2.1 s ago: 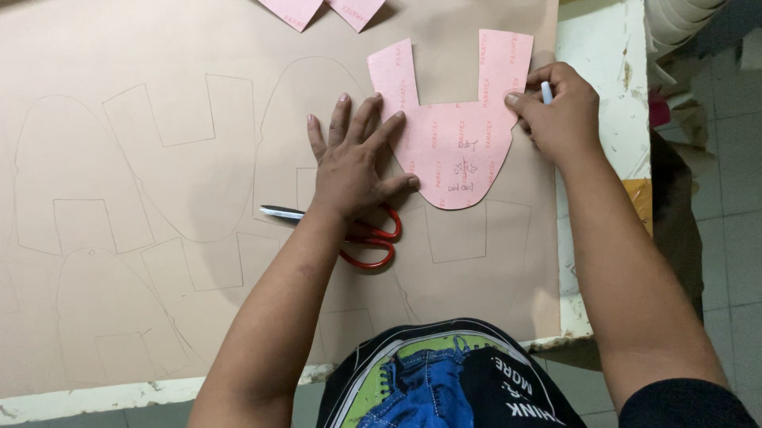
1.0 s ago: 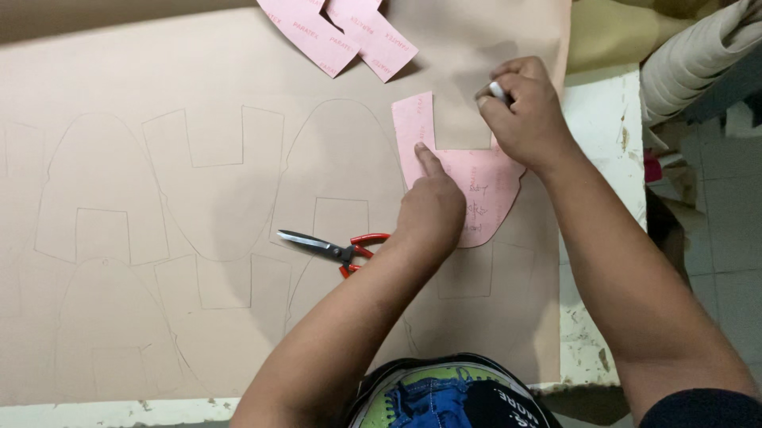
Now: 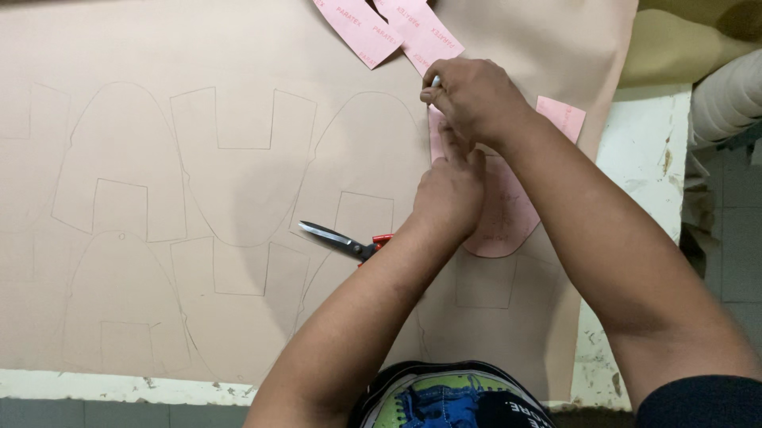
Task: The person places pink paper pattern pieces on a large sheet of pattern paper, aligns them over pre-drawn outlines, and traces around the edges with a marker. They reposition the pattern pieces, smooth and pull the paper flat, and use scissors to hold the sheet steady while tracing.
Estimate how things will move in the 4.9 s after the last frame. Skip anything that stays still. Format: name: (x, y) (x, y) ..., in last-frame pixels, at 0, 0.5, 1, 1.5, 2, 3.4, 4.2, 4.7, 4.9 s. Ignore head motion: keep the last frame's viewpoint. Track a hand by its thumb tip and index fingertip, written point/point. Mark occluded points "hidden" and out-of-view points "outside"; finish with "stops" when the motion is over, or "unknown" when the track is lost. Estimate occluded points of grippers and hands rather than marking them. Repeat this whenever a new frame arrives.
pink U-shaped pattern piece with handwriting: (500, 196) (503, 192) (496, 196) (505, 201) (518, 201) (497, 199) (517, 190) (489, 198) (491, 198)
black pen with white cap: (435, 84) (481, 77) (492, 127) (538, 144) (553, 83) (514, 270) (440, 177) (539, 188) (548, 221)
left hand: (468, 184)/(467, 150) (452, 185)/(453, 138) (448, 182)/(452, 138) (469, 203)/(499, 158) (462, 199)/(531, 140) (450, 181)/(467, 150) (429, 161)/(442, 158) (420, 178)/(429, 174) (432, 225)/(427, 201)
right hand: (425, 92)/(431, 89) (468, 83)/(475, 80) (479, 131)/(484, 127) (527, 147)/(534, 147) (542, 85)/(548, 83) (501, 274)/(509, 265) (431, 183)/(437, 169) (525, 182)/(524, 194) (535, 220)/(540, 200)

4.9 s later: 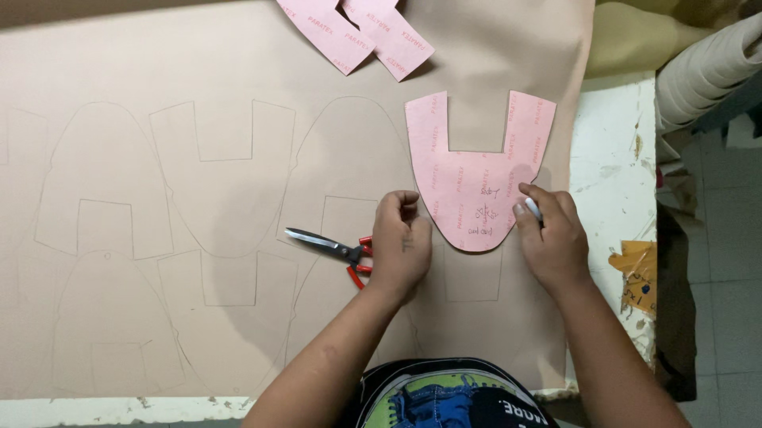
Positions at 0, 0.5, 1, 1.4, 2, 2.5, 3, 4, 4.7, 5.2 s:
pink U-shaped pattern piece with handwriting: (476, 190) (476, 187) (356, 198) (233, 306) (265, 342) (353, 332) (362, 338) (379, 379) (349, 304) (354, 305)
black pen with white cap: (532, 208) (524, 216) (560, 256) (520, 317) (486, 352) (419, 332) (421, 334) (454, 386) (456, 292) (514, 260)
left hand: (420, 219)/(413, 196) (437, 196)/(425, 185) (319, 242)/(323, 249) (227, 350)/(235, 339) (229, 369)/(233, 374) (188, 375)/(184, 347) outside (197, 365)/(177, 335) (311, 388)/(312, 359) (314, 322)/(295, 288)
right hand: (519, 208)/(523, 189) (493, 230)/(529, 188) (541, 258)/(530, 251) (518, 310)/(500, 320) (472, 364)/(464, 344) (396, 334)/(401, 339) (402, 339)/(420, 345) (436, 387)/(432, 386) (449, 306)/(456, 296) (505, 263)/(503, 252)

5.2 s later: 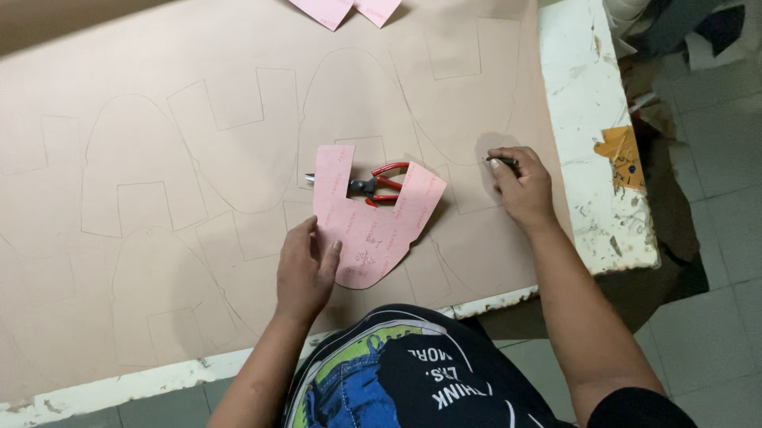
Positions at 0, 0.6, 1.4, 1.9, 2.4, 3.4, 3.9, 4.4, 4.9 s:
pink U-shaped pattern piece with handwriting: (369, 233) (375, 233) (220, 317) (159, 336) (140, 331) (140, 342) (138, 339) stops
black pen with white cap: (502, 159) (505, 159) hidden hidden (368, 66) (343, 82) (284, 200) (281, 199) (325, 237)
red-handled scissors: (368, 185) (368, 185) (372, 188) (252, 294) stops
left hand: (336, 245)/(314, 219) (361, 234)/(306, 193) (167, 332)/(162, 325) (94, 359)/(97, 347) (81, 337)/(75, 337) (80, 341)/(75, 347) (73, 338)/(71, 341) stops
right hand: (495, 163)/(491, 155) (496, 159)/(494, 155) (392, 208)/(395, 183) (280, 276)/(279, 264) (359, 64)/(360, 59) (334, 87)/(333, 81) (274, 204)/(275, 198) (272, 203)/(270, 199) (321, 244)/(314, 223)

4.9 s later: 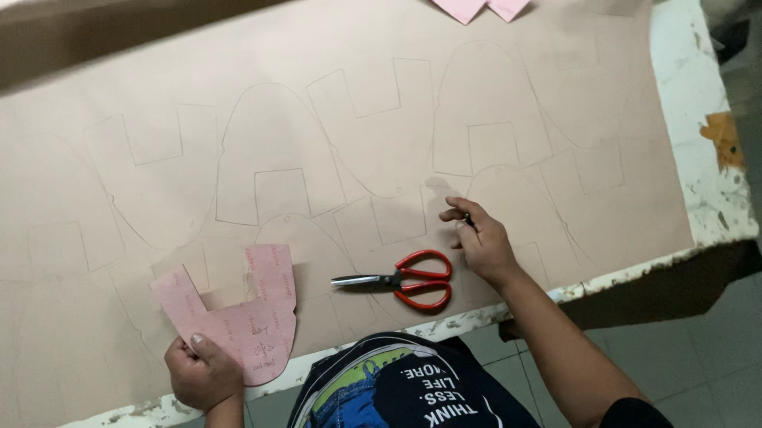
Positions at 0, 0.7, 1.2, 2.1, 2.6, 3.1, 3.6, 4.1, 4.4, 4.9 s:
pink U-shaped pattern piece with handwriting: (248, 331) (249, 325) (254, 324) (209, 331) (218, 328) (214, 330) (214, 324) (211, 320) (213, 318) (205, 313)
black pen with white cap: (467, 220) (424, 287) (435, 277) (358, 173) (295, 74) (295, 83) (203, 207) (201, 213) (199, 205) (73, 113)
red-handled scissors: (395, 281) (394, 280) (411, 260) (453, 226) stops
left hand: (199, 336)/(189, 338) (202, 345)/(196, 332) (208, 341)/(203, 328) (157, 349)/(146, 340) (163, 331)/(155, 330) (161, 333)/(152, 331) (161, 328)/(157, 326) (162, 323)/(156, 324) (162, 322)/(155, 323) (164, 317)/(149, 316)
right hand: (464, 226)/(452, 207) (419, 295)/(421, 267) (424, 288)/(436, 270) (353, 177)/(347, 171) (287, 78)/(287, 71) (289, 83)/(289, 84) (200, 214)/(195, 209) (194, 221)/(189, 215) (194, 211)/(190, 208) (68, 120)/(68, 114)

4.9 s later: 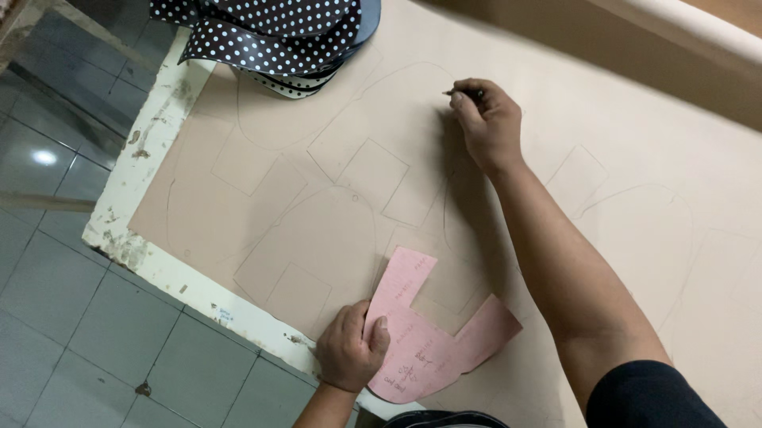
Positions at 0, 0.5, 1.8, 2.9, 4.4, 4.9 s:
pink U-shaped pattern piece with handwriting: (419, 351) (420, 346) (273, 291) (227, 271) (253, 258) (245, 254)
black pen with white cap: (466, 93) (462, 75) (319, 172) (354, 194) hidden hidden
left hand: (381, 319)/(367, 302) (383, 318)/(368, 303) (232, 266)/(224, 243) (190, 242)/(184, 222) (246, 253)/(247, 240) (223, 247)/(233, 237)
right hand: (457, 96)/(459, 88) (453, 75)/(454, 70) (309, 177)/(307, 170) (348, 195)/(336, 183) outside outside

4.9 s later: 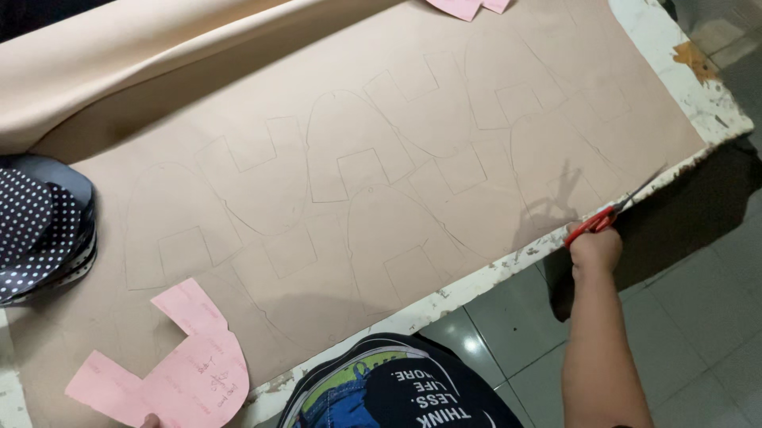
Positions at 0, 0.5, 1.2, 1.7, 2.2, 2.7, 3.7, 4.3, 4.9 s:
pink U-shaped pattern piece with handwriting: (185, 378) (206, 358) (153, 367) (205, 361) (213, 368) (200, 378) (126, 393) (210, 198) (153, 73)
red-handled scissors: (614, 212) (633, 185) (657, 206) (620, 220) (624, 198) (642, 187) (407, 121) (264, 42) (213, 23)
large beige sheet with traced outlines: (357, 172) (361, 171) (363, 174) (359, 173) (373, 169) (380, 173) (337, 79) stops
stack of black polka-dot fabric pieces: (36, 226) (36, 226) (36, 226) (36, 226) (36, 226) (36, 226) (36, 226) (36, 226) (25, 208)
left hand: (157, 388)/(165, 380) (177, 382)/(181, 370) (118, 404)/(113, 391) (176, 392)/(166, 393) (188, 406)/(183, 405) (179, 420)/(174, 419) outside (161, 234)/(158, 226) outside
right hand: (570, 218)/(577, 218) (582, 196)/(582, 198) (587, 197)/(595, 200) (589, 206)/(605, 198) (595, 189)/(610, 188) (609, 200)/(624, 207) (420, 148)/(441, 131) (269, 80)/(275, 84) (104, 41)/(122, 46)

